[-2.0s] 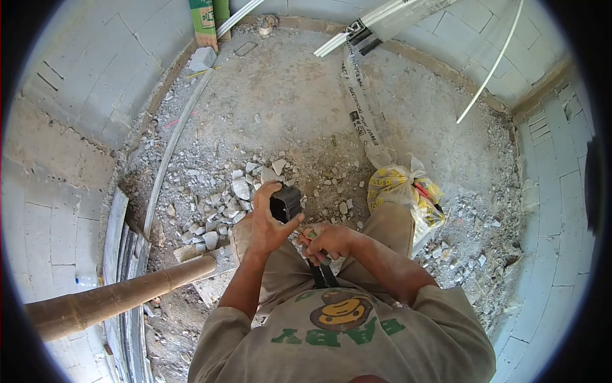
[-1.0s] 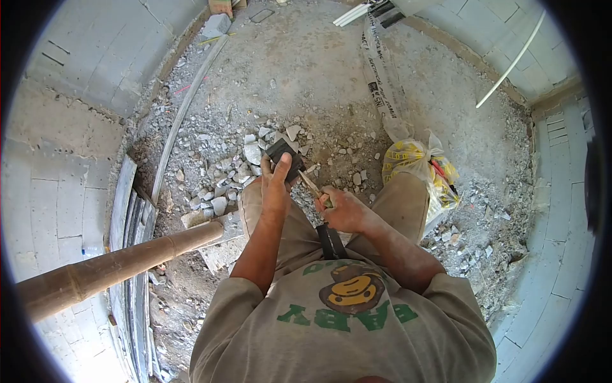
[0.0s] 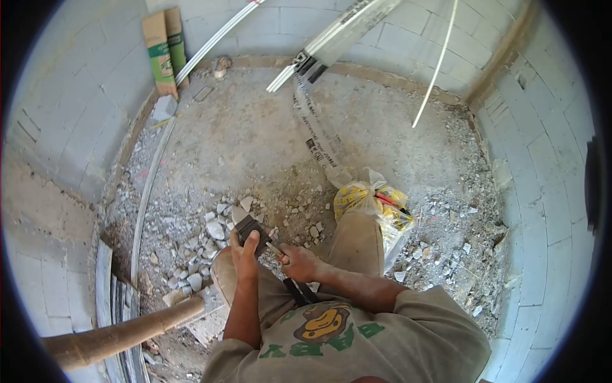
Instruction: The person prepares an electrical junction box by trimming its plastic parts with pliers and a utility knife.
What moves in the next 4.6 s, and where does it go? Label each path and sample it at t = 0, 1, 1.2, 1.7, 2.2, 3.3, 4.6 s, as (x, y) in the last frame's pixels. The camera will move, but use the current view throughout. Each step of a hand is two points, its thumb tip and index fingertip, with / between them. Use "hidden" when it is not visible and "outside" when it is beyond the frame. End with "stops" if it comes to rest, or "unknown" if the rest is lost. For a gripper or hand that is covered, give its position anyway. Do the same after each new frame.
black plastic junction box: (251, 235) (259, 232) (253, 231) (242, 236) (240, 236) stops
long-nose pliers with red-green handles: (278, 253) (285, 263) (279, 253) (276, 253) (272, 253) (269, 254) (270, 265)
left hand: (254, 232)/(247, 222) (274, 242)/(252, 217) (257, 230)/(247, 220) (249, 237)/(238, 225) (256, 242)/(235, 221) (244, 233)/(235, 223) (244, 237)/(229, 227)
right hand: (280, 262)/(281, 253) (290, 280)/(277, 273) (284, 264)/(278, 249) (279, 268)/(271, 252) (275, 272)/(266, 254) (272, 270)/(263, 252) (271, 282)/(264, 269)

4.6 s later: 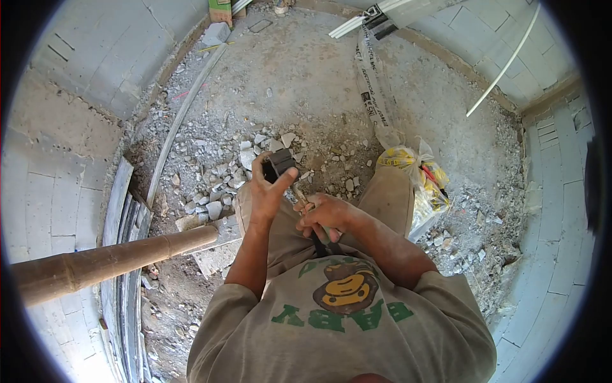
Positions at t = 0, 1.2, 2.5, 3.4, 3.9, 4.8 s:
black plastic junction box: (280, 166) (276, 162) (312, 190) (283, 211) (276, 219) (272, 221)
long-nose pliers with red-green handles: (306, 206) (304, 198) (341, 174) (303, 196) (302, 211) (295, 212)
left hand: (288, 168)/(272, 155) (290, 163)/(269, 148) (290, 160)/(317, 179) (277, 213)/(278, 214) (274, 219)/(281, 212) (272, 220)/(277, 212)
right hand: (304, 225)/(298, 209) (302, 219)/(297, 208) (326, 177)/(331, 175) (286, 191)/(298, 207) (276, 200)/(290, 216) (272, 200)/(288, 218)

